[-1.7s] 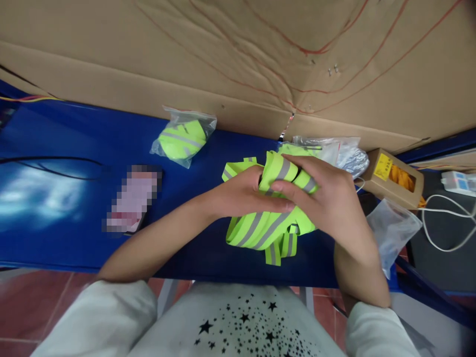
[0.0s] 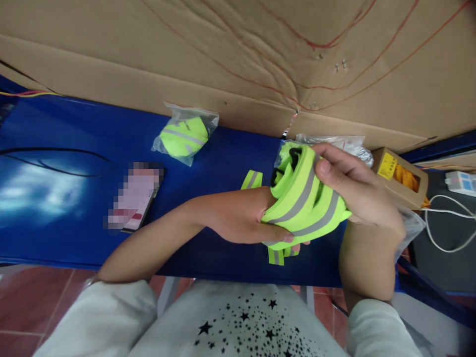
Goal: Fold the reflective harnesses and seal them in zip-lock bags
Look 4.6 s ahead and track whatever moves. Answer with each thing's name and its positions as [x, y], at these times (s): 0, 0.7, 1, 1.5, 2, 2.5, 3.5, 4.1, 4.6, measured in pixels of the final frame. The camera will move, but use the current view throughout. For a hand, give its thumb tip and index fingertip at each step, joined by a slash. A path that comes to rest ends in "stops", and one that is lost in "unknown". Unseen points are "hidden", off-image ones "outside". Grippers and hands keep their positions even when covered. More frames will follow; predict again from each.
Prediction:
neon yellow reflective harness: [303, 196] [281, 187] [315, 177] [297, 203] [283, 195] [311, 181] [325, 161] [280, 158] [286, 161]
left hand: [300, 242]/[308, 250] [297, 216]/[286, 210] [306, 236]/[306, 229] [294, 241]/[296, 241] [297, 209]/[299, 205] [305, 222]/[296, 230] [301, 188]/[281, 145] [301, 185]/[279, 117] [297, 179]/[284, 142]
right hand: [306, 169]/[300, 164] [265, 189]/[268, 157] [309, 163]/[313, 153] [301, 168]/[289, 183] [273, 183]/[270, 153] [328, 154]/[306, 161] [348, 149]/[346, 134] [298, 158]/[315, 119] [305, 151]/[295, 143]

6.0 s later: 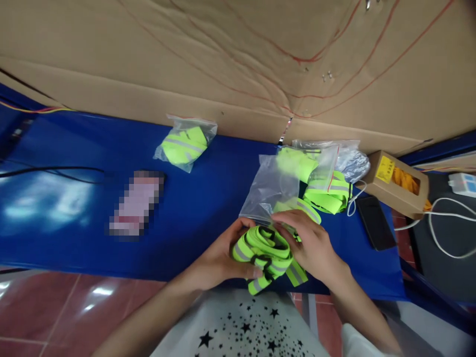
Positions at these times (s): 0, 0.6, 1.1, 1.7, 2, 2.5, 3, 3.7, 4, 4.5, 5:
neon yellow reflective harness: [263, 254] [257, 241] [261, 241] [259, 230] [251, 217] [264, 222] [272, 200] [253, 196] [257, 201] [272, 212] [245, 216]
clear zip-lock bag: [269, 188] [268, 179] [278, 185] [268, 187] [247, 174] [236, 171] [259, 179] [250, 188] [258, 201] [272, 216] [236, 207]
left hand: [264, 276]/[258, 234] [259, 251]/[258, 210] [264, 251]/[264, 219] [260, 227]/[256, 211] [251, 220]/[242, 200] [249, 236]/[249, 197] [280, 238]/[278, 211] [286, 234]/[280, 208] [282, 235]/[284, 226] [268, 247]/[244, 217] [247, 197]/[248, 187]
right hand: [283, 228]/[273, 220] [285, 223]/[276, 223] [290, 222]/[281, 225] [281, 247]/[272, 249] [267, 239]/[279, 208] [283, 236]/[281, 214] [291, 218]/[298, 206] [279, 218]/[295, 188] [278, 216]/[284, 205] [287, 203]/[302, 208] [271, 208]/[275, 199]

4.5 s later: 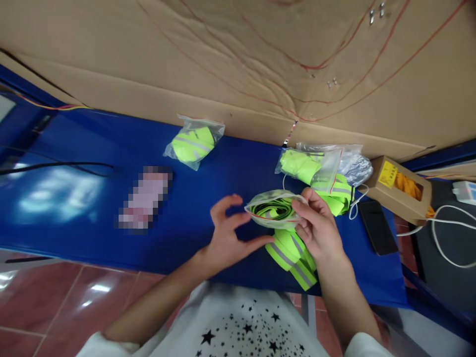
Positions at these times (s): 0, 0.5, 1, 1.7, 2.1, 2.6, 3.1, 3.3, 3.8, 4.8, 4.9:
neon yellow reflective harness: [274, 210] [249, 213] [242, 218] [245, 216] [246, 217] [247, 220] [248, 222] [251, 222] [251, 223] [259, 207] [254, 198]
clear zip-lock bag: [275, 210] [252, 202] [246, 211] [248, 206] [249, 208] [249, 212] [249, 214] [251, 212] [252, 214] [267, 200] [261, 190]
left hand: [269, 245]/[247, 214] [251, 195]/[252, 186] [235, 187]/[261, 185] [233, 169]/[253, 174] [231, 172]/[250, 177] [236, 177]/[256, 181] [237, 183]/[257, 183] [251, 207]/[259, 183] [249, 193]/[254, 195] [263, 226]/[250, 175] [255, 205]/[238, 167]
right hand: [289, 201]/[303, 208] [274, 206]/[277, 197] [276, 210]/[266, 203] [272, 186]/[280, 194] [268, 188]/[273, 192] [265, 194]/[268, 196] [262, 198]/[264, 201] [262, 200]/[266, 202] [260, 195]/[262, 199] [280, 184]/[274, 189] [304, 182]/[295, 178]

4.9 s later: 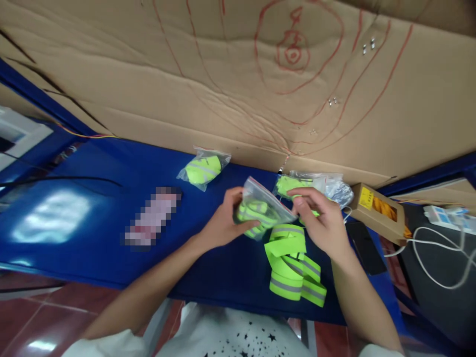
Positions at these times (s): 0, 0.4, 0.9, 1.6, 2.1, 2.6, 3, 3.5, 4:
neon yellow reflective harness: [257, 215] [221, 169] [222, 176] stops
clear zip-lock bag: [263, 208] [226, 164] [224, 171] stops
neon yellow reflective harness: [293, 264] [293, 264] [297, 259] [255, 253] [282, 234] [268, 259] [262, 246] [264, 247] [271, 243]
left hand: [258, 221]/[244, 188] [237, 185]/[234, 164] [288, 285]/[312, 245] [231, 213]/[251, 216] [283, 256]/[281, 224] [274, 251]/[288, 229] [272, 220]/[265, 222] [267, 214]/[270, 207] [268, 244]/[277, 204]
right hand: [297, 199]/[290, 197] [331, 241]/[326, 232] [310, 275]/[307, 255] [286, 289]/[279, 266] [294, 210]/[290, 201] [276, 218]/[267, 225] [268, 241]/[272, 205] [270, 238]/[269, 215] [288, 208]/[270, 212]

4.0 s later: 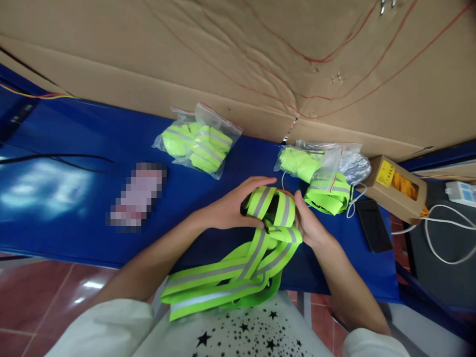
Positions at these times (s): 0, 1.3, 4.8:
neon yellow reflective harness: [270, 228] [273, 239] [259, 211]
left hand: [267, 229]/[279, 184] [275, 215]/[278, 195] unknown
right hand: [293, 188]/[271, 191] [285, 207]/[285, 184] [378, 235]/[381, 211]

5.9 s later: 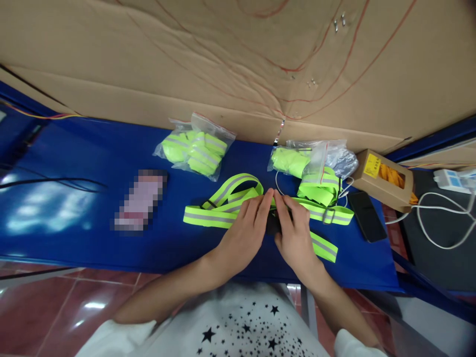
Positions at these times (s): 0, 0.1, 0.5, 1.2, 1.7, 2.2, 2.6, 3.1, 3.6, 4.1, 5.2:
neon yellow reflective harness: [268, 211] [268, 212] [271, 215] [270, 212] [271, 213] [268, 214] [263, 208] [258, 200] [263, 199] [262, 199] [276, 197]
left hand: [257, 221]/[275, 192] [258, 222]/[275, 190] [273, 260]/[272, 195] [273, 226]/[280, 232] [281, 219]/[281, 196] [279, 210]/[280, 190] [241, 190]/[274, 193] [254, 181]/[262, 180] [232, 195]/[267, 175] [257, 193]/[253, 161] [241, 160]/[287, 167]
right hand: [285, 226]/[274, 192] [286, 228]/[276, 190] [288, 229]/[288, 190] [293, 219]/[291, 214] [272, 206]/[262, 195] [272, 197]/[271, 185] [289, 190]/[259, 188] [279, 209]/[266, 157] [275, 186]/[259, 171] [283, 184]/[272, 150] [301, 202]/[296, 193]

